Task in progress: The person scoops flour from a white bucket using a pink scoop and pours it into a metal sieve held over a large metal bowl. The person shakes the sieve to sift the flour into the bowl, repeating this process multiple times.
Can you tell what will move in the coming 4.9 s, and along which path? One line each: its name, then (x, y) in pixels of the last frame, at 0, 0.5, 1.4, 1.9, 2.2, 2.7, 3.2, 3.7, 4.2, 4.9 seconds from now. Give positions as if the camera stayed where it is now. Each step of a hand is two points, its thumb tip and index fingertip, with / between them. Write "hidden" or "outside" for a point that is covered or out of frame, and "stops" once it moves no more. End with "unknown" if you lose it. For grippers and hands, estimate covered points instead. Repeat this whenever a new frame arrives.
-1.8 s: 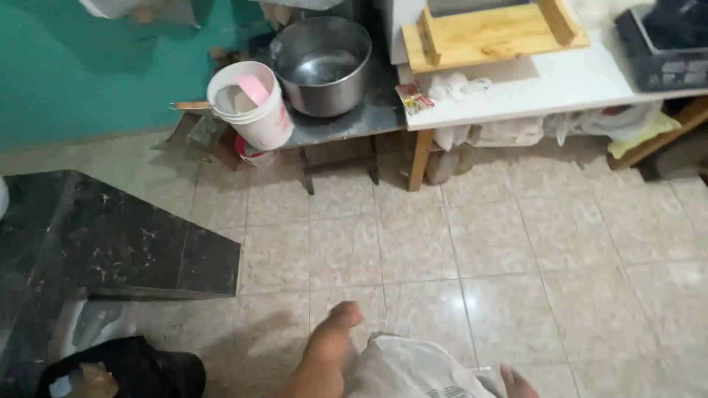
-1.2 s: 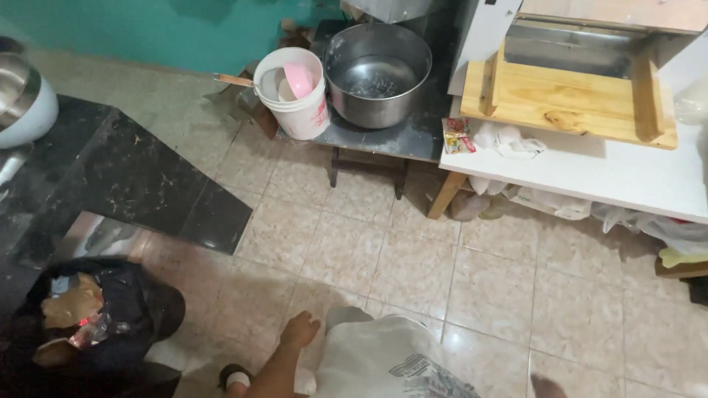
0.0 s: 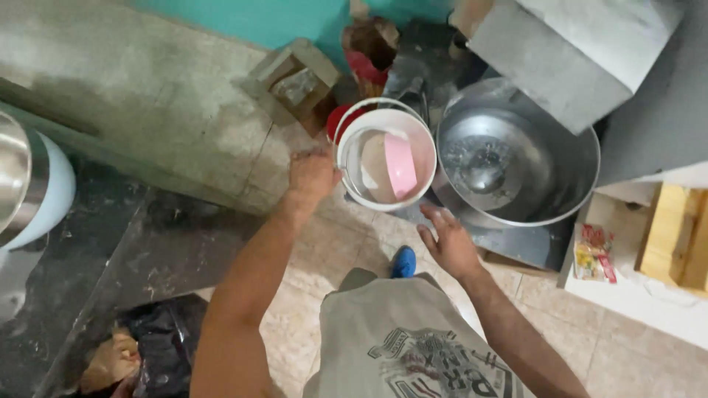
metal sieve with wooden handle: (374, 166) (376, 164) (375, 161) (377, 161) (376, 159) (374, 155) (365, 136) (414, 145) (493, 165) (511, 165)
pink plastic scoop: (399, 165) (409, 148) (401, 154) (415, 159) (452, 148) (483, 175) (438, 189) (386, 182) stops
left hand: (340, 174)/(329, 157) (336, 184)/(336, 192) (330, 186)/(323, 194) (325, 188)/(326, 194) (324, 187)/(318, 194) (314, 187)/(314, 193) (299, 173)/(287, 184) (346, 182)/(333, 197) (449, 227)/(449, 236) (460, 185)/(461, 178)
right hand: (420, 226)/(422, 206) (401, 164)/(424, 139) (407, 167)/(414, 133) (420, 170)/(427, 138) (444, 166)/(467, 137) (467, 193)/(499, 173) (418, 175)/(436, 167) (414, 202)/(413, 195) (478, 202)/(466, 199) (534, 200)/(529, 200)

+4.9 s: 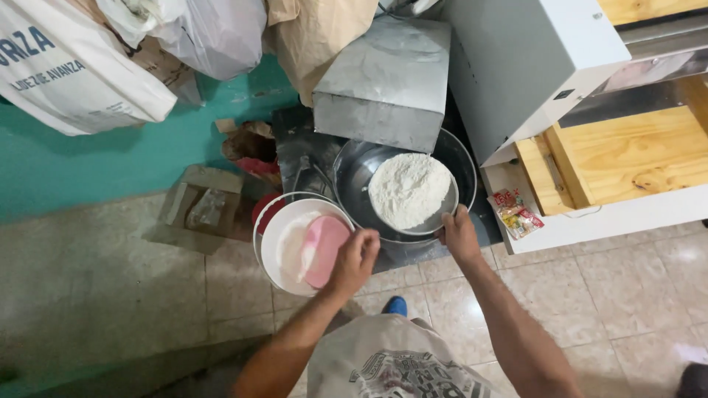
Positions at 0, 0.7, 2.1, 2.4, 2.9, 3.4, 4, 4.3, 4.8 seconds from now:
metal sieve with wooden handle: (414, 193) (407, 206) (428, 183) (424, 189) (425, 184) (427, 183) (430, 177) (419, 191) (427, 178)
left hand: (379, 241)/(378, 234) (416, 176)/(409, 157) (308, 224)/(314, 206) (299, 233)/(303, 218) (294, 240)/(299, 227) stops
right hand: (446, 214)/(443, 215) (448, 212)/(442, 209) (461, 203)/(465, 196) stops

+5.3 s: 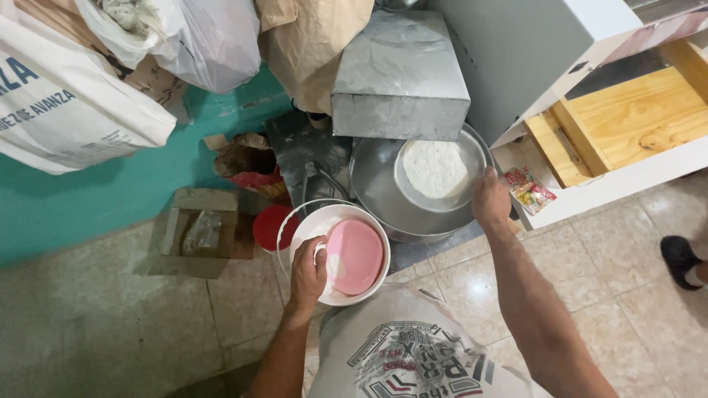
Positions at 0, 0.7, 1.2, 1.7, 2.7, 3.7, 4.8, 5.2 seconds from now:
metal sieve with wooden handle: (440, 170) (435, 175) (444, 165) (438, 170) (441, 169) (443, 164) (433, 179) (421, 191)
left hand: (322, 249)/(325, 238) (322, 249)/(326, 238) (322, 248)/(325, 239) (321, 249)/(325, 239) (322, 248)/(325, 238) (321, 248)/(325, 239) (322, 247)/(324, 238) (316, 269)/(314, 255)
right hand: (480, 180)/(485, 171) (480, 179)/(483, 172) (480, 180)/(483, 175) (480, 180)/(484, 175) (481, 179)/(484, 178) (480, 179)/(483, 177) (476, 187)/(475, 187) (465, 202)/(457, 194)

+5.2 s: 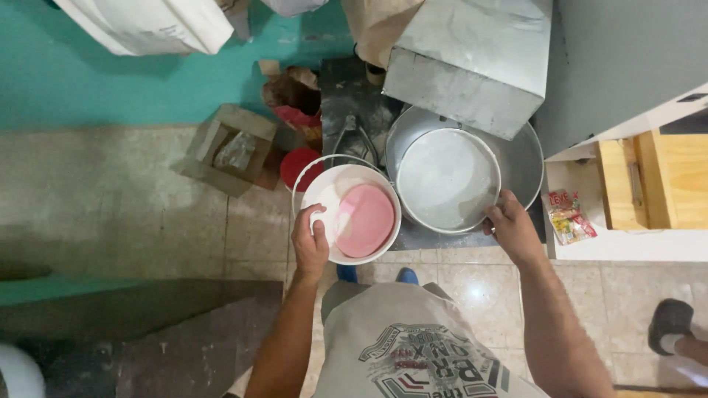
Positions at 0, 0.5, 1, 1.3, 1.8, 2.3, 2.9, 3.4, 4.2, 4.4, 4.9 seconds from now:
metal sieve with wooden handle: (448, 181) (360, 188) outside outside outside outside (245, 229) (261, 165) (286, 136) (288, 139) (280, 135)
pink plastic scoop: (364, 220) (364, 220) (364, 220) (364, 220) (364, 220) (364, 220) (354, 227) (360, 221) (339, 202) (353, 202) (337, 212)
left hand: (317, 222)/(320, 209) (299, 377)/(301, 377) outside outside outside outside (300, 296)/(307, 292) (301, 221)/(297, 217) (305, 208)/(302, 191) (307, 210)/(306, 191) (308, 204)/(300, 198)
right hand: (489, 207)/(485, 196) (406, 227)/(403, 210) outside outside outside outside (353, 217)/(358, 204) (375, 199)/(381, 190) (352, 218)/(365, 200) (374, 207)/(381, 189) (358, 214)/(359, 196)

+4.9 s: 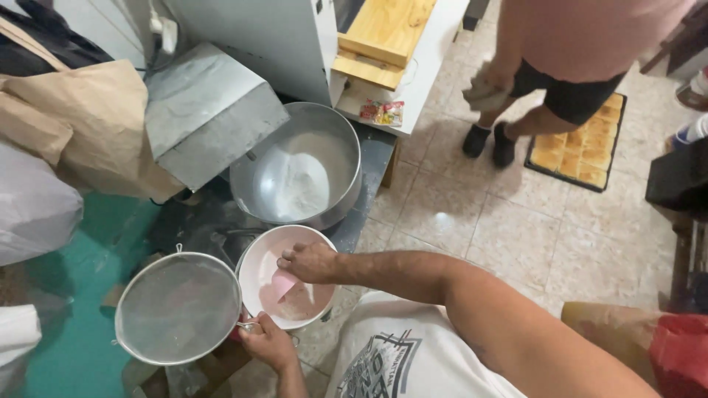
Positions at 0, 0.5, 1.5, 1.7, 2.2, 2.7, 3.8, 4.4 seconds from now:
metal sieve with wooden handle: (178, 308) (175, 307) (179, 309) (176, 309) (175, 300) (185, 295) (225, 240) (306, 165)
pink plastic scoop: (283, 290) (286, 288) (281, 270) (280, 266) (276, 275) (279, 264) (338, 185) (334, 116)
left hand: (260, 314)/(252, 320) (256, 316)/(248, 317) (247, 315)/(244, 316) (245, 316)/(243, 315) (248, 315)/(242, 311) (247, 319)/(235, 320) (260, 295)/(271, 298) (342, 202)/(350, 203)
right hand: (295, 270)/(281, 262) (298, 278)/(275, 274) (282, 266)/(283, 247) (283, 261)/(283, 248) (284, 262)/(284, 246) (286, 242)/(279, 227) (356, 170)/(354, 165) (345, 93)/(337, 91)

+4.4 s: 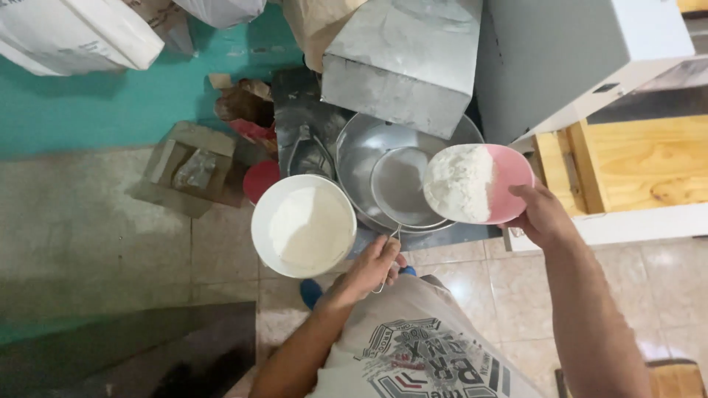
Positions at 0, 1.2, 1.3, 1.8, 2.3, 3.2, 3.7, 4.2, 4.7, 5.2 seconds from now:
metal sieve with wooden handle: (410, 188) (419, 189) (419, 187) (415, 186) (413, 182) (413, 187) (441, 181) (438, 179) (427, 165) (435, 165)
pink plastic scoop: (479, 184) (413, 164) (409, 166) (406, 164) (415, 161) (324, 226) stops
left hand: (394, 245)/(398, 251) (423, 245)/(414, 239) (421, 240)/(414, 238) (419, 238)/(412, 237) (419, 239)/(413, 238) (417, 250)/(415, 245) (473, 263)/(466, 255) (399, 264)/(401, 251) (322, 232)/(308, 221) (332, 232)/(319, 221)
right hand: (510, 185)/(508, 171) (442, 168)/(424, 151) (437, 171)/(419, 158) (438, 169)/(415, 153) (455, 171)/(433, 156) (416, 219)/(410, 207) (461, 217)/(452, 225) (480, 195)/(482, 195) (469, 189)/(472, 183) (475, 182)/(479, 178)

